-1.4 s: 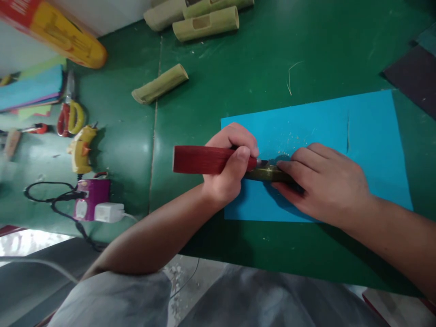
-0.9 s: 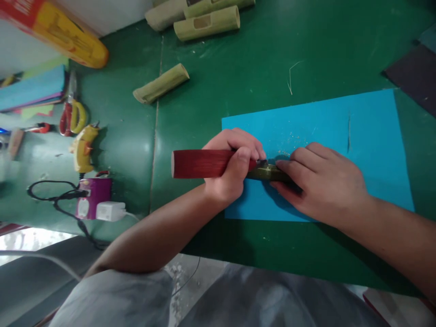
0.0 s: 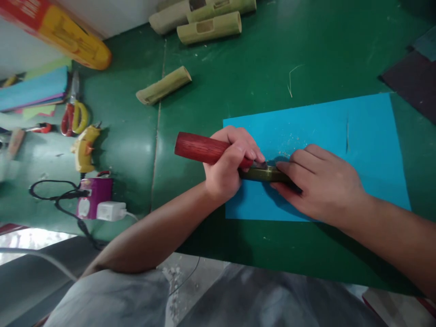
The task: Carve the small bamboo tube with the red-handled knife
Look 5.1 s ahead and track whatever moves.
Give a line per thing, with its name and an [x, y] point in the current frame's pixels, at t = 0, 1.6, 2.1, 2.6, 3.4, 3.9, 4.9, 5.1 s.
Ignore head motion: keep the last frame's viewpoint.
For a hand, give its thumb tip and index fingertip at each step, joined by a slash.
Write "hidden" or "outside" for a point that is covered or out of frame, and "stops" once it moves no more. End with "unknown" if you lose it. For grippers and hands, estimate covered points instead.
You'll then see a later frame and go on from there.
red-handled carving knife: [218, 153] [219, 173] [220, 171] [219, 173] [215, 171] [216, 173] [216, 175] [215, 200]
small dark green bamboo tube: [272, 174] [276, 185] stops
left hand: [244, 135]/[249, 164] [262, 180]/[262, 179] [256, 190]/[264, 180] [241, 179]/[249, 170] [237, 176]/[250, 169] unknown
right hand: [272, 176]/[279, 171] [277, 186]/[282, 180] [277, 186]/[281, 179] [276, 185]/[282, 180] [276, 183]/[283, 181] stops

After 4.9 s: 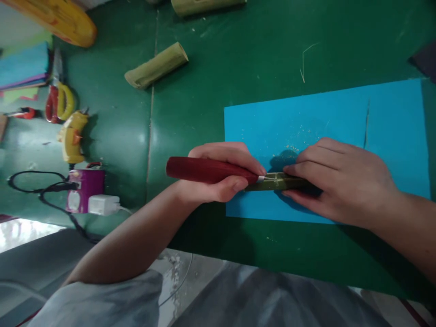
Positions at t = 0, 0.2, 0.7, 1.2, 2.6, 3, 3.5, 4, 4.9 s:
red-handled carving knife: [216, 172] [215, 200] [219, 168] [212, 186] [216, 178] [217, 180] [213, 176] [219, 178] [213, 177]
left hand: [286, 219]/[281, 173] [266, 225]/[271, 203] [260, 194]/[268, 181] [259, 207]/[272, 196] [257, 197]/[270, 188] [261, 198]/[273, 189] [257, 195]/[268, 185] [263, 195]/[271, 184] [252, 193]/[263, 184]

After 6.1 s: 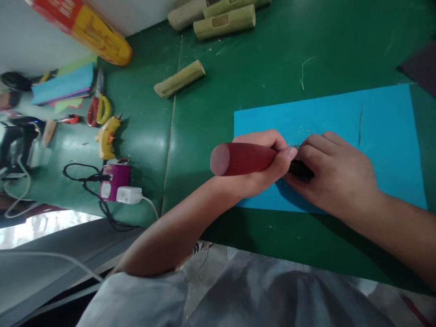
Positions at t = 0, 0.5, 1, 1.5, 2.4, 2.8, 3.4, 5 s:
red-handled carving knife: [251, 158] [232, 159] [232, 149] [231, 147] [229, 143] [229, 142] [229, 142] hidden
small dark green bamboo tube: [296, 168] [282, 165] [280, 164] stops
left hand: [295, 147]/[281, 165] [277, 140]/[276, 164] [280, 135]/[269, 153] unknown

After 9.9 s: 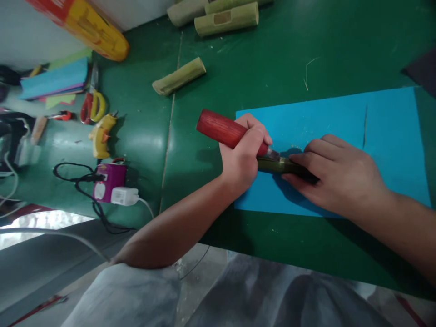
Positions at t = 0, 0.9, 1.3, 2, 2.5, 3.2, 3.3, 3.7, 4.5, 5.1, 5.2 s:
red-handled carving knife: [235, 135] [235, 135] [242, 118] [239, 124] [235, 119] [248, 118] [248, 119] [250, 129] [249, 120] [271, 131] [271, 133]
small dark green bamboo tube: [283, 165] [283, 165] [283, 165] [283, 165] [282, 165] [282, 170] [281, 170] [289, 169] [283, 169] [302, 178] [302, 178]
left hand: [262, 120]/[264, 145] [266, 117]/[263, 144] [277, 107]/[260, 107] [264, 101]/[264, 108] [251, 92]/[265, 124] [307, 113]/[272, 140] [312, 110]/[272, 141] [314, 126]/[279, 153] [302, 122]/[275, 150] [313, 145]/[271, 156] [313, 146]/[274, 161]

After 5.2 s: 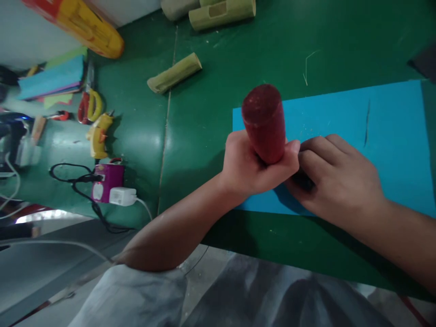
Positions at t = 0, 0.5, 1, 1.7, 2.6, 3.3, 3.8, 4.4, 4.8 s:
red-handled carving knife: [267, 132] [260, 115] [259, 114] [265, 124] [259, 118] [252, 134] [253, 121] [262, 127] [241, 131]
small dark green bamboo tube: [300, 178] [288, 166] [289, 166] [297, 164] [293, 162] [294, 163] [292, 162] [295, 163] [288, 163]
left hand: [312, 145]/[271, 161] [302, 141]/[277, 157] [295, 139]/[271, 157] [295, 145]/[275, 161] [293, 138]/[273, 155] [299, 139]/[275, 156] [294, 140]/[268, 160] [295, 145]/[275, 160] [290, 128]/[271, 154]

